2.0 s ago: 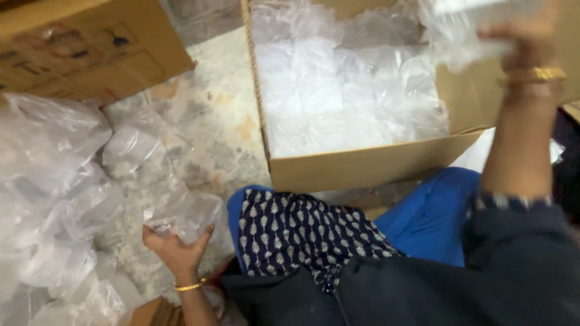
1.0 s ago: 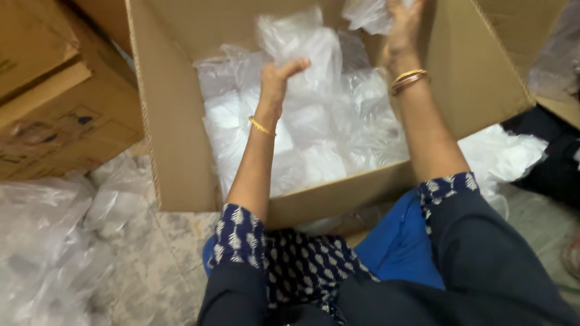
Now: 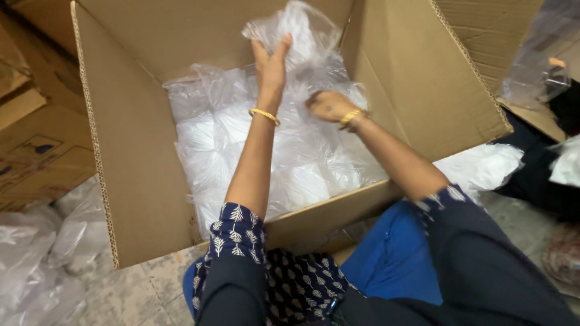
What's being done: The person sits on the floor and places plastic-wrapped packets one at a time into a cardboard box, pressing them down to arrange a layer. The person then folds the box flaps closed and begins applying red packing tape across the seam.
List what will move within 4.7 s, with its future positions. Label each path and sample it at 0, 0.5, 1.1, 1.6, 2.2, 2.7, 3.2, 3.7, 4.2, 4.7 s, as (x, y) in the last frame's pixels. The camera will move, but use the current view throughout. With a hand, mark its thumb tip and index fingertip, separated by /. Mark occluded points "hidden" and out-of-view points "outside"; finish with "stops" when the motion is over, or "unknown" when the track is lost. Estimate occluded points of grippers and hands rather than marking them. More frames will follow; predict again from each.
plastic-wrapped packet: (331, 127) (357, 145) hidden hidden hidden hidden hidden hidden hidden hidden
plastic-wrapped packet: (295, 38) (318, 161) hidden hidden hidden hidden hidden hidden hidden hidden
plastic-wrapped packet: hidden hidden (27, 289) (75, 242) (68, 284) (88, 301) (254, 266) (366, 145) (352, 154) (310, 104)
plastic-wrapped packet: hidden hidden hidden outside (172, 300) (203, 283) (166, 270) (211, 272) (305, 93) (249, 86)
left hand: (290, 24)/(256, 20) (341, 158)/(335, 137) outside outside (171, 305)/(150, 302) (216, 259)/(182, 243) (181, 272)/(143, 275) (221, 277)/(164, 262) (304, 90)/(274, 71) (247, 97)/(220, 72)
right hand: (305, 106)/(308, 96) (337, 165)/(334, 148) (177, 276)/(156, 279) (115, 233)/(67, 218) (109, 274)/(89, 249) (143, 295)/(110, 291) (314, 232)/(297, 211) (349, 125)/(357, 117) (348, 160)/(357, 130) (315, 110)/(313, 104)

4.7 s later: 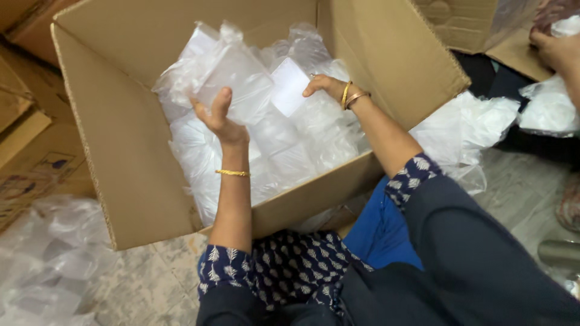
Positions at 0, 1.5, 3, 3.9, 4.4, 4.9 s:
plastic-wrapped packet: (295, 88) (291, 22) (362, 125) hidden hidden hidden
plastic-wrapped packet: (228, 80) (218, 41) (328, 136) hidden hidden hidden
plastic-wrapped packet: hidden hidden hidden (168, 251) (194, 233) (171, 244)
plastic-wrapped packet: hidden hidden hidden hidden (132, 296) (150, 295)
left hand: (226, 91)/(198, 70) (215, 46)/(198, 30) (360, 120)/(355, 99) (145, 297)/(143, 296) (175, 267)/(151, 280) (186, 279)/(157, 285)
right hand: (303, 94)/(302, 89) (291, 20)/outside (334, 101)/(352, 82) (221, 244)/(207, 243) (212, 245)/(197, 207) (179, 250)/(168, 217)

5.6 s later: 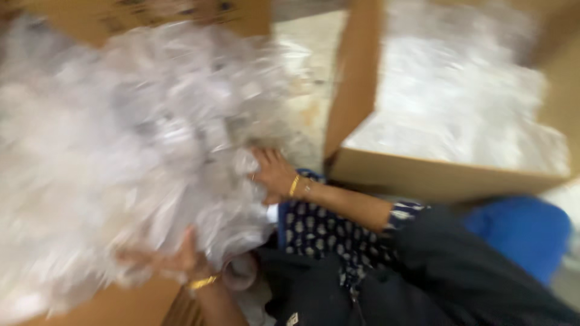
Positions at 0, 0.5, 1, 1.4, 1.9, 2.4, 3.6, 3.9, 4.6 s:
plastic-wrapped packet: (246, 172) outside (487, 100) (494, 70) (501, 58) (493, 66) (531, 45) (524, 46) (522, 36)
plastic-wrapped packet: (172, 226) (378, 201) (390, 169) (349, 168) (359, 174) (372, 173) (428, 94) (429, 96) (426, 111)
left hand: (192, 231)/(119, 260) (364, 191)/(302, 139) (388, 225)/(341, 152) (349, 218)/(316, 163) (354, 222)/(309, 155) (370, 216)/(325, 150) (413, 93)/(391, 68) (415, 94)/(393, 69) (412, 113)/(401, 86)
right hand: (266, 204)/(246, 175) (557, 136)/outside (472, 91)/(514, 68) (516, 59)/(548, 51) (529, 36)/(539, 28) (487, 63)/(500, 41) (532, 8)/outside (499, 44)/(527, 4) (483, 38)/outside

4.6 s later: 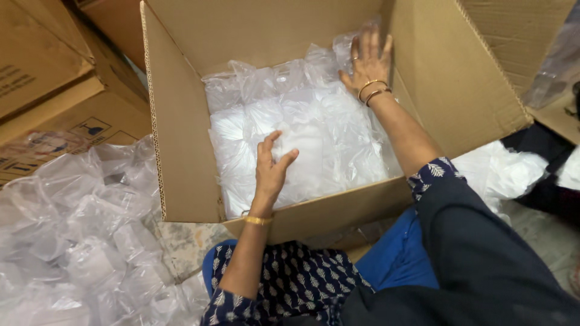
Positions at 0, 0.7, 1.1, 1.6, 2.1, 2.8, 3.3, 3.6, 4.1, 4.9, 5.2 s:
plastic-wrapped packet: (297, 152) (241, 170) (236, 189) stops
plastic-wrapped packet: hidden hidden hidden hidden hidden (135, 199) (207, 214) (174, 277) (242, 116) (242, 126) (213, 147)
plastic-wrapped packet: hidden hidden hidden hidden hidden hidden (153, 234) (144, 231) (180, 249) (164, 246) (162, 237)
plastic-wrapped packet: hidden hidden hidden hidden hidden hidden hidden hidden (187, 268) (203, 259) (229, 263)
left hand: (295, 154)/(279, 134) (271, 173)/(271, 160) (277, 207)/(266, 186) (145, 270)/(134, 259) (182, 281)/(158, 249) (207, 281)/(191, 257) (181, 231)/(154, 228) (186, 238)/(160, 222) (208, 260)/(169, 263) (219, 272)/(171, 252) (219, 282)/(172, 238)
right hand: (336, 69)/(353, 26) (332, 86)/(345, 54) (313, 134)/(319, 100) (216, 293)/(198, 262) (217, 286)/(200, 256) (142, 215)/(125, 183) (226, 224)/(196, 190) (222, 289)/(181, 255) (262, 94)/(245, 83) (225, 115)/(217, 98) (281, 168)/(235, 139)

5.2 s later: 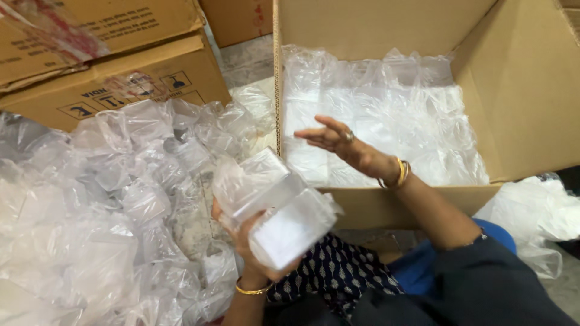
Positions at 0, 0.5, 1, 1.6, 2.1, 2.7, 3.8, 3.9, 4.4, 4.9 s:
plastic-wrapped packet: (256, 183) (364, 130) (300, 57) (306, 73) (305, 66) stops
plastic-wrapped packet: (294, 226) (373, 191) (354, 169) (344, 179) (369, 147) (357, 164) (371, 160) (368, 162) (331, 167) (331, 167)
plastic-wrapped packet: (256, 105) (256, 105) (256, 105) (256, 105) (256, 105) (256, 105) (278, 123) (278, 129) (235, 173) (418, 154)
left hand: (283, 240)/(247, 191) (362, 211)/(355, 164) (352, 189)/(334, 159) (347, 201)/(324, 172) (325, 204)/(287, 181) (248, 126)/(234, 102) (280, 124)/(272, 110) (280, 132)/(274, 116) (240, 205)/(216, 170) (238, 155)/(210, 131)
right hand: (359, 153)/(315, 119) (374, 146)/(381, 99) (294, 55)/(322, 20) (283, 87)/(282, 64) (387, 148)/(393, 117) (368, 159)/(366, 144) (371, 162)/(370, 147) (371, 163)/(370, 148) (338, 211)/(357, 182) (414, 167)/(418, 142)

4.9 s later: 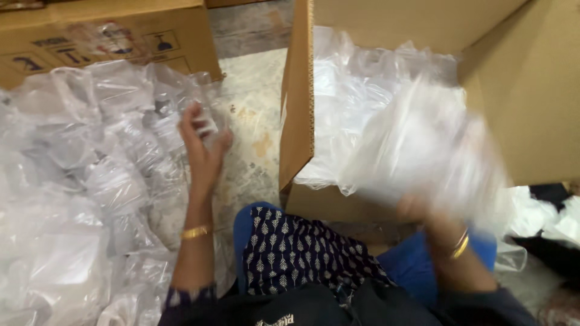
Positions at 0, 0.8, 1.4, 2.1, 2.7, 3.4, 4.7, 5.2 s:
plastic-wrapped packet: (426, 154) (378, 61) (373, 61) hidden hidden hidden hidden hidden
plastic-wrapped packet: (201, 118) (219, 142) (313, 239) (347, 84) (339, 97) hidden hidden hidden
plastic-wrapped packet: hidden hidden hidden hidden hidden (194, 235) (141, 242) (158, 215)
plastic-wrapped packet: hidden hidden hidden hidden hidden (183, 180) (187, 171) (175, 144)
left hand: (234, 138)/(202, 107) (229, 161)/(210, 139) (278, 215)/(247, 208) (126, 168)/(84, 165) (110, 183)/(66, 169) (220, 213)/(202, 197) (153, 256)/(125, 238) (169, 236)/(149, 202)
right hand: (418, 166)/(426, 141) (359, 99)/(366, 52) (355, 225)/(333, 178) (322, 66)/(340, 34) (315, 95)/(327, 68) (254, 219)/(247, 212) (196, 184)/(199, 154) (158, 132)/(188, 116)

